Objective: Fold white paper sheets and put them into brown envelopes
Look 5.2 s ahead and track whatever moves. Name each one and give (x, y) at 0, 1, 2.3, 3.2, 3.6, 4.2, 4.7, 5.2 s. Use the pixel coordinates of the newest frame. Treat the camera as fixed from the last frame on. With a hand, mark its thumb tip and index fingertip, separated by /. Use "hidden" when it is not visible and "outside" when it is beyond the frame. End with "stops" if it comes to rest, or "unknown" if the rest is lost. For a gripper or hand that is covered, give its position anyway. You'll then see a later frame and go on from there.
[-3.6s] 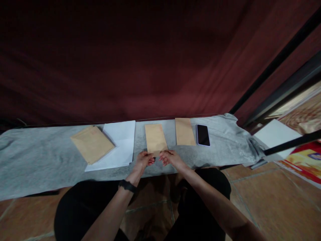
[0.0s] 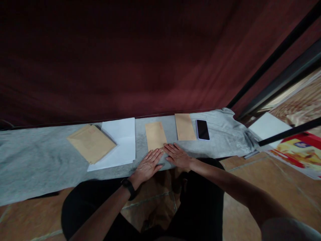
left hand: (162, 166)/(164, 153) (159, 168)/(155, 155) (156, 161)/(156, 154) (164, 151)/(164, 142) (166, 145)/(168, 138) (165, 135)/(167, 128) (168, 155)/(170, 146) (166, 166)/(167, 154)
right hand: (167, 158)/(163, 149) (168, 163)/(167, 153) (169, 151)/(168, 150) (170, 149)/(166, 148) unknown

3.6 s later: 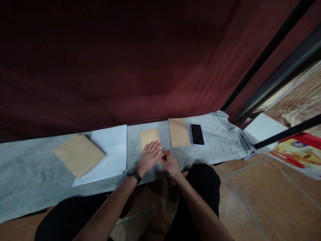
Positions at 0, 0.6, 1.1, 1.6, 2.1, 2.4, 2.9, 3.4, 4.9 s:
brown envelope: (150, 141) (151, 147) (151, 144) (151, 146) (152, 147) (152, 148) (152, 148) (151, 147) (177, 133)
left hand: (159, 153)/(161, 145) (158, 142)/(160, 135) (161, 164)/(163, 154) (159, 176)/(160, 163) (154, 182)/(155, 166) (152, 182)/(152, 167) (150, 178)/(150, 167) (148, 170)/(150, 163) (163, 154)/(161, 152)

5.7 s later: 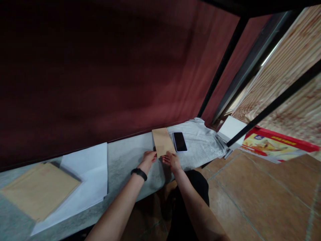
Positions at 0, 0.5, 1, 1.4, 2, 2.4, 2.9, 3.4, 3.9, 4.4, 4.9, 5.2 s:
white paper sheet: (85, 181) (85, 181) (85, 181) (85, 181) (81, 181) (78, 184) (125, 174) (130, 169) (129, 168) (132, 169) (129, 166) (128, 169)
left hand: (159, 152)/(156, 153) (159, 156)/(158, 156) (161, 158)/(161, 158) unknown
right hand: (166, 150)/(166, 155) (168, 153)/(166, 158) (169, 156)/(167, 158) (166, 162)/(163, 159) (150, 173)/(148, 173) (148, 173)/(146, 173) (145, 171)/(143, 167) (135, 171)/(133, 164) (138, 167)/(141, 157) (129, 153)/(131, 146) (130, 164)/(131, 154) (141, 178)/(140, 167)

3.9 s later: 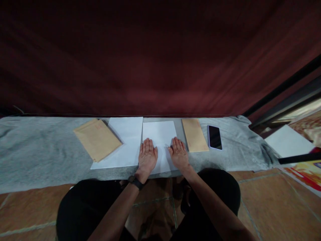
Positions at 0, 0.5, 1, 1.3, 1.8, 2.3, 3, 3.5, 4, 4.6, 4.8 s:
white paper sheet: (161, 145) (161, 146) (161, 143) (161, 145) (161, 148) (171, 133) (162, 144) stops
left hand: (155, 148)/(152, 139) (158, 132)/(157, 125) (160, 150)/(158, 140) (158, 169)/(157, 156) (148, 168)/(155, 163) (147, 143)/(150, 135) (153, 148)/(152, 146) (172, 157)/(171, 146) (160, 134)/(156, 127) (168, 131)/(167, 124) (175, 133)/(177, 127)
right hand: (169, 147)/(172, 138) (161, 131)/(164, 125) (162, 141)/(163, 133) (170, 157)/(170, 147) (180, 166)/(175, 159) (208, 118)/(200, 117) (169, 160)/(166, 150) (170, 164)/(168, 156) (168, 163)/(167, 153) stops

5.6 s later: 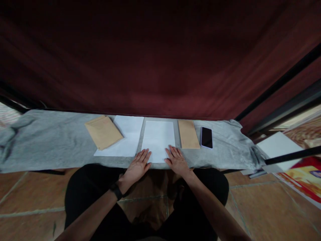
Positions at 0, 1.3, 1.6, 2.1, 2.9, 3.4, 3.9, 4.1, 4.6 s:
left hand: (150, 163)/(151, 153) (143, 156)/(144, 157) (145, 149)/(144, 152) (146, 142)/(144, 143) (147, 137)/(144, 138) (146, 137)/(144, 137) (163, 141)/(161, 135) (158, 141)/(157, 134) (157, 142)/(157, 135)
right hand: (166, 160)/(166, 150) (175, 154)/(174, 157) (174, 150)/(174, 152) (173, 145)/(174, 147) (166, 141)/(169, 133) (162, 145)/(164, 137) (164, 145)/(163, 138) (164, 144)/(164, 137) (158, 141)/(159, 135)

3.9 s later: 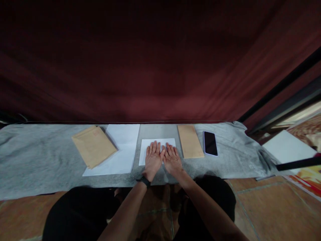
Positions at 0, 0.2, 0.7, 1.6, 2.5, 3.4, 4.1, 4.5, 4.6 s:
white paper sheet: (158, 151) (158, 151) (158, 151) (159, 151) (158, 151) (150, 150) (153, 159) stops
left hand: (163, 151)/(160, 143) (157, 152)/(156, 143) (156, 153)/(156, 144) (154, 153)/(150, 144) (152, 150)/(147, 142) (144, 160)/(140, 159) (158, 181)/(157, 182) (168, 156)/(171, 149) (164, 151)/(166, 144)
right hand: (164, 156)/(163, 147) (163, 155)/(163, 147) (157, 151)/(157, 144) (164, 148)/(168, 140) (159, 155)/(162, 145) (165, 166)/(163, 152) (163, 183)/(159, 172) stops

